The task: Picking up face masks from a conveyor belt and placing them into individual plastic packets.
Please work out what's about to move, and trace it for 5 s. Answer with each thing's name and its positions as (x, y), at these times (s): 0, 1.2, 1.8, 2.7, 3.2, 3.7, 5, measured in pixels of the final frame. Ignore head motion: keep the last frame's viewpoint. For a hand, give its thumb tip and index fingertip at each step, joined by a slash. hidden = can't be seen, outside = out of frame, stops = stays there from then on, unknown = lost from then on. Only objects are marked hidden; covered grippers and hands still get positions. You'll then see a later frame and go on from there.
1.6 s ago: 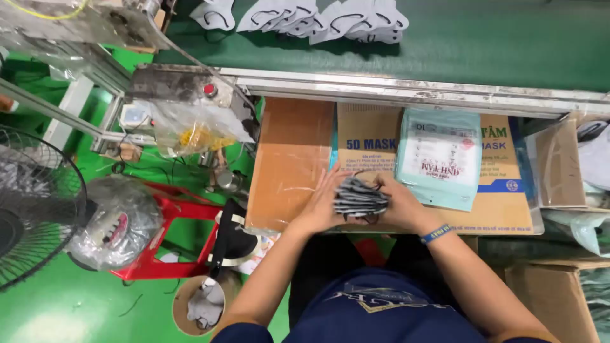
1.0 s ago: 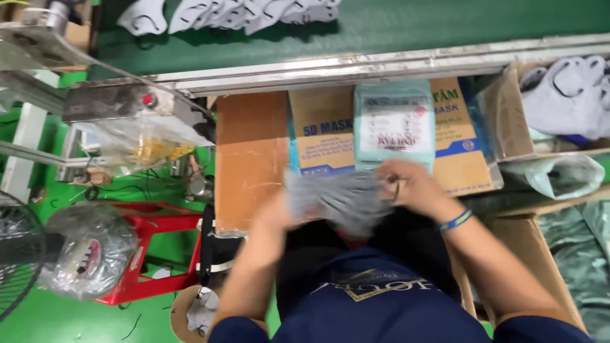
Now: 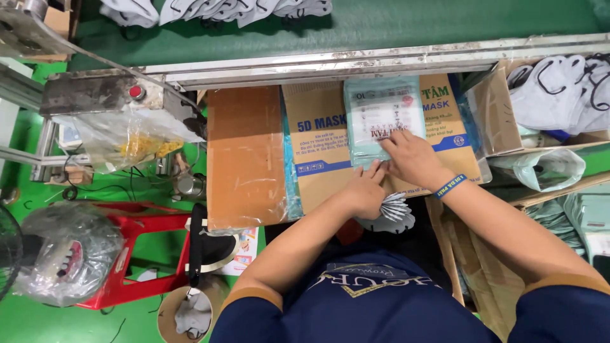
stack of grey face masks: (391, 213) (359, 156) (404, 161) (411, 227) (419, 227) hidden hidden
stack of grey face masks: (288, 9) (288, 9) (288, 9) (288, 9) (288, 9) outside (351, 183)
teal printed plastic packet: (384, 122) (399, 145) (436, 157) (419, 221) (431, 217) hidden hidden
left hand: (375, 209)/(379, 196) (362, 160)/(360, 148) (384, 173)/(391, 165) (400, 206)/(393, 189) (384, 197)/(373, 187) (314, 43)/outside (343, 202)/(337, 160)
right hand: (389, 164)/(384, 147) (380, 160)/(381, 136) (388, 191)/(393, 160) (416, 199)/(410, 192) (467, 171)/(464, 168) unknown

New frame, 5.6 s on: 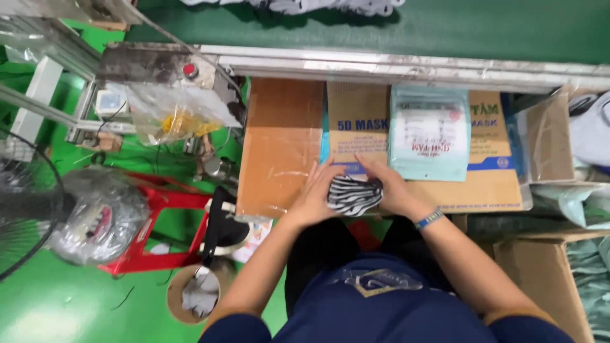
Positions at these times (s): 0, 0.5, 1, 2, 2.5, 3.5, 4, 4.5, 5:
stack of grey face masks: (355, 194) (383, 175) (308, 137) (391, 201) (404, 153) (445, 247) (424, 243) hidden hidden
stack of grey face masks: (357, 7) (357, 7) (357, 7) (357, 7) (357, 7) (357, 7) (357, 7) outside outside
teal printed plastic packet: (429, 133) (429, 133) (429, 133) (424, 143) (451, 153) (455, 236) (448, 239) hidden hidden
left hand: (343, 209)/(340, 170) (355, 201)/(354, 161) (311, 145)/(313, 132) (374, 203)/(385, 192) (389, 171)/(388, 160) (426, 234)/(427, 204) (406, 223)/(410, 218) (365, 45)/outside (392, 19)/(389, 12)
right hand: (358, 198)/(352, 160) (368, 182)/(365, 169) (439, 170)/(442, 152) (416, 159)/(406, 158) (392, 185)/(399, 151) (447, 231)/(439, 224) (455, 243)/(445, 221) outside (452, 115)/(471, 82)

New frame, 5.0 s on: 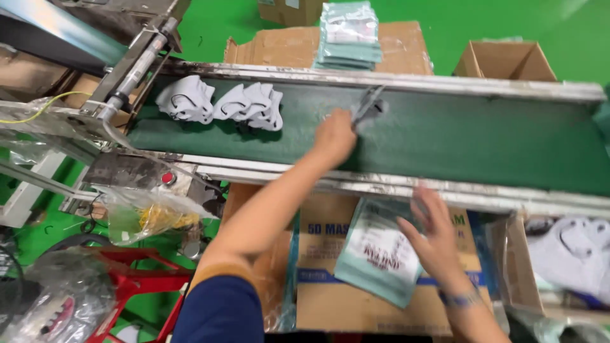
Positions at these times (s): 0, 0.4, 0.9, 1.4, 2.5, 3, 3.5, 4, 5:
stack of grey face masks: (364, 108) (365, 263) (318, 269) (311, 284) (312, 300) (359, 325) (358, 330) (330, 286) outside
teal printed plastic packet: (383, 252) (383, 252) (383, 252) (383, 252) (370, 242) (366, 232) (362, 239) (353, 261) outside
left hand: (350, 128)/(348, 122) (364, 263)/(356, 234) (310, 295)/(308, 253) (306, 303)/(300, 264) (305, 301)/(314, 256) (356, 325)/(359, 293) (349, 325)/(354, 295) (329, 287)/(332, 267) outside
right hand: (401, 227)/(416, 197) (370, 282)/(367, 257) (341, 320)/(340, 259) (311, 314)/(317, 268) (369, 277)/(371, 266) (366, 266)/(371, 260) (363, 256)/(358, 246) (358, 274)/(358, 256) outside/(371, 331)

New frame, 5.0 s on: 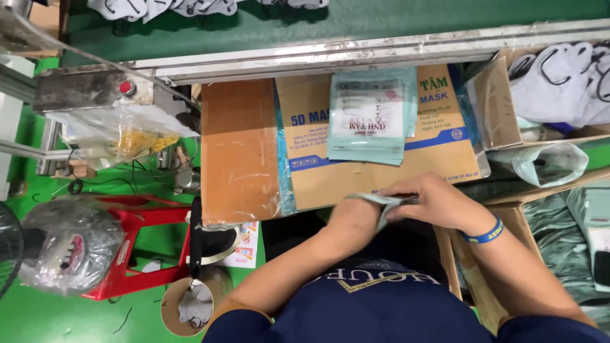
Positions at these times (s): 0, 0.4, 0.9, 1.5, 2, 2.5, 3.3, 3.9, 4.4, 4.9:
stack of grey face masks: (386, 217) (385, 219) (394, 227) (410, 238) (589, 78) hidden hidden hidden hidden hidden
stack of grey face masks: (288, 5) (288, 5) (288, 5) (288, 5) (288, 5) outside (376, 132) (351, 205) (344, 184) (340, 185)
teal printed plastic packet: (383, 208) (386, 211) (394, 217) (411, 229) outside hidden hidden hidden hidden hidden
left hand: (394, 220)/(395, 208) (374, 202)/(368, 186) (376, 213)/(372, 205) (353, 227)/(342, 223) (333, 141)/(331, 128) (302, 16)/outside (373, 129)/(363, 111) (284, 243)/(302, 205) (322, 175)/(305, 157) (312, 189)/(317, 171)
right hand: (394, 219)/(383, 195) (392, 199)/(388, 198) (400, 211)/(398, 201) (426, 210)/(420, 204) (476, 156)/(465, 147) (555, 145)/(544, 146) (374, 163)/(370, 138) (362, 216)/(352, 204) (360, 203)/(351, 189) (372, 161)/(363, 161)

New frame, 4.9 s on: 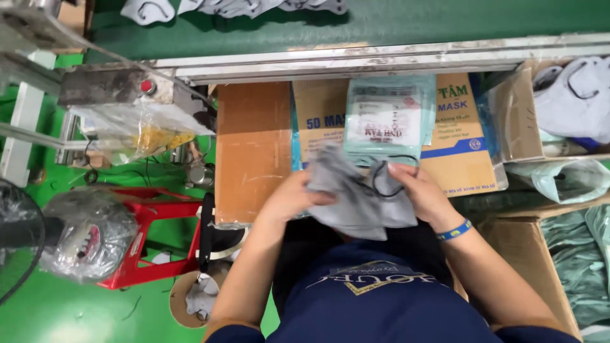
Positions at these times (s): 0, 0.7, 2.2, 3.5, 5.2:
stack of grey face masks: (357, 193) (328, 177) (325, 193) (383, 146) hidden
stack of grey face masks: (307, 5) (307, 5) (307, 5) (307, 5) outside
teal printed plastic packet: (386, 121) (386, 121) (387, 131) (411, 152) hidden
left hand: (331, 198)/(338, 179) (327, 196)/(316, 158) (316, 193)/(324, 175) (368, 164)/(374, 151) (313, 8)/outside
right hand: (392, 172)/(383, 171) (331, 197)/(326, 167) (393, 171)/(390, 158) (374, 181)/(372, 147) outside/(603, 77)

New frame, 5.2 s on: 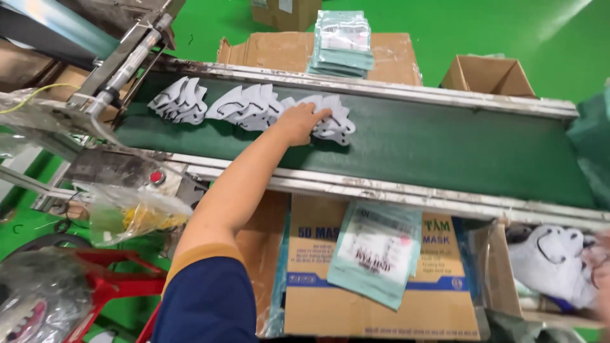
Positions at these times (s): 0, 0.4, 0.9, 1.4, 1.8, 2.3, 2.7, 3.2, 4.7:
stack of grey face masks: (319, 119) (358, 142) (338, 323) (281, 296) (289, 306) (313, 321) (333, 342) (346, 340) outside
teal printed plastic packet: (375, 252) (375, 252) (375, 252) (375, 252) (375, 252) (375, 252) (361, 250) (360, 264) outside
left hand: (307, 134)/(330, 110) (356, 157)/(349, 129) (326, 307)/(321, 259) (281, 308)/(278, 266) (294, 302)/(290, 269) outside/(297, 305) (319, 342)/(339, 287) (328, 336)/(346, 305) outside/(345, 326)
right hand: (565, 255)/(554, 243) (382, 213)/(389, 188) (351, 333)/(348, 306) (298, 319)/(300, 277) (302, 307)/(303, 278) (316, 337)/(313, 312) (364, 289)/(365, 286) (359, 265)/(348, 259) (372, 340)/(368, 333)

